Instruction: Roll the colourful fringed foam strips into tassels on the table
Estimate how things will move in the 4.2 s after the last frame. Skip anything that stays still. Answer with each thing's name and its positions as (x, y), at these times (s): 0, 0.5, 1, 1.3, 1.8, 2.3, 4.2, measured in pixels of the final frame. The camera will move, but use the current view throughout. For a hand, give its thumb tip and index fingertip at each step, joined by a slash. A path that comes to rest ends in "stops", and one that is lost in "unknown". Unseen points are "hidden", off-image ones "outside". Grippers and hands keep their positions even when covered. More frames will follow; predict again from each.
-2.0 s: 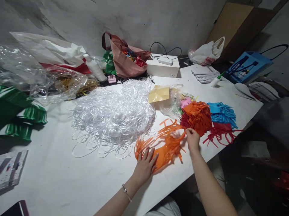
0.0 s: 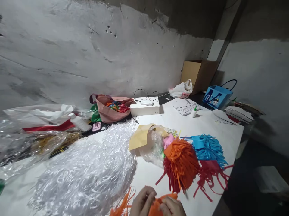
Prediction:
orange fringed foam strip: (158, 206) (162, 197) (165, 188) (152, 198) outside outside outside
orange fringed foam strip: (123, 207) (123, 207) (123, 207) (123, 207) (123, 207) (123, 207) outside

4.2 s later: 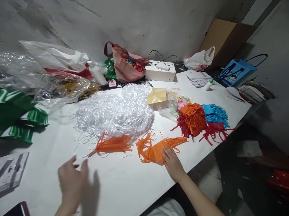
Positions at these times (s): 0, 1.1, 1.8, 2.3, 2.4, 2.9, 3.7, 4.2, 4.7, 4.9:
orange fringed foam strip: (159, 151) (156, 154) (155, 153) (158, 155) (157, 155) (159, 154) (157, 156) (159, 155) (155, 155) (155, 155)
left hand: (97, 157)/(91, 156) (149, 154)/(150, 160) (146, 158)/(149, 152) (152, 161)/(155, 160) (151, 160)/(153, 160) (149, 153)/(149, 159) (152, 157)/(154, 159) (149, 153)/(150, 156) (152, 156)/(154, 156) (153, 156)/(154, 157)
right hand: (167, 160)/(161, 154) (159, 148)/(160, 150) (163, 155)/(160, 156) (165, 157)/(162, 157) (165, 157)/(163, 157) (166, 148)/(167, 149) (163, 156)/(162, 159) (168, 150)/(167, 152) (156, 157)/(157, 158) (156, 156)/(156, 158)

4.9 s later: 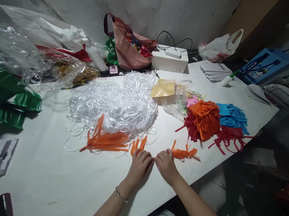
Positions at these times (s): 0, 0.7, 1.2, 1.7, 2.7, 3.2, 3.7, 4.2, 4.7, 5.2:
orange fringed foam strip: (154, 158) (158, 159) (156, 159) (171, 161) (192, 122) (194, 119) (196, 116) (197, 135) (193, 189) outside
left hand: (151, 160)/(153, 161) (149, 158)/(150, 161) (153, 159)/(154, 161) (174, 160)/(173, 160) (191, 116)/(189, 122) (172, 101)/(174, 102) (186, 102)/(181, 108) (196, 133)/(187, 137) (196, 184)/(187, 182) outside
right hand: (155, 160)/(155, 162) (169, 157)/(167, 161) (160, 160)/(158, 160) (179, 161)/(173, 160) (195, 123)/(188, 129) unknown

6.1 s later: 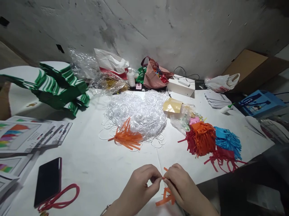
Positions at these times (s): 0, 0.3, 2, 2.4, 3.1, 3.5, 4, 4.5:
orange fringed foam strip: (165, 185) (160, 180) hidden hidden hidden (122, 125) stops
red fringed foam strip: (224, 157) (224, 157) (224, 157) (224, 157) (224, 156) (204, 160) (176, 166) (171, 168)
left hand: (156, 178)/(160, 184) (150, 182)/(152, 188) (191, 146)/(186, 142) (196, 122)/(193, 122) (219, 155)/(216, 154) (208, 162)/(206, 165) (178, 166)/(180, 163) (167, 167)/(171, 165)
right hand: (167, 179)/(166, 188) (157, 185)/(153, 184) (204, 166)/(202, 159) (229, 163)/(226, 159) (225, 153)/(223, 153) (203, 163)/(205, 166) (184, 166)/(181, 168) (179, 179)/(174, 168)

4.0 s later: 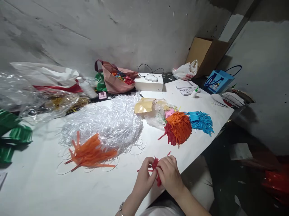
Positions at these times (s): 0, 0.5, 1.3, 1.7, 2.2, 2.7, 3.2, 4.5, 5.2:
red fringed foam strip: (156, 167) (152, 171) (151, 175) (154, 170) (157, 160) (154, 163) (156, 161) (155, 158) (155, 159)
left hand: (154, 169)/(156, 164) (145, 174)/(149, 170) (147, 174)/(146, 179) (138, 175)/(147, 163) (138, 164)/(150, 158) (143, 176)/(150, 163) (150, 167)/(152, 167) (152, 162)/(155, 161) (149, 158)/(149, 161)
right hand: (159, 166)/(157, 170) (157, 182)/(150, 173) (153, 178)/(157, 160) (167, 163)/(158, 156) (167, 166)/(161, 156) (158, 170)/(153, 167) (162, 162)/(160, 165) (157, 161)/(155, 162) (162, 159)/(160, 158)

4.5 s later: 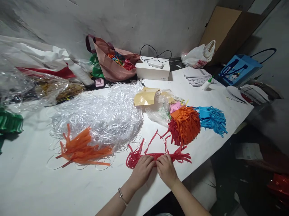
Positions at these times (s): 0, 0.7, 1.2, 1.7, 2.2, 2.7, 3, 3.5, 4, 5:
left hand: (152, 164)/(156, 163) (148, 159)/(149, 162) (149, 154)/(147, 158) (150, 160)/(153, 160) (148, 159)/(152, 160) (148, 161)/(151, 161) (149, 156)/(149, 159) (150, 159)/(153, 160) (149, 160)/(152, 161) (152, 158)/(153, 161)
right hand: (158, 163)/(155, 164) (163, 161)/(161, 160) (166, 154)/(164, 153) (159, 160)/(157, 158) (160, 160)/(156, 158) (165, 161)/(162, 161) (167, 157)/(165, 159) (157, 159)/(156, 161) (158, 160)/(157, 162) (166, 161)/(164, 163)

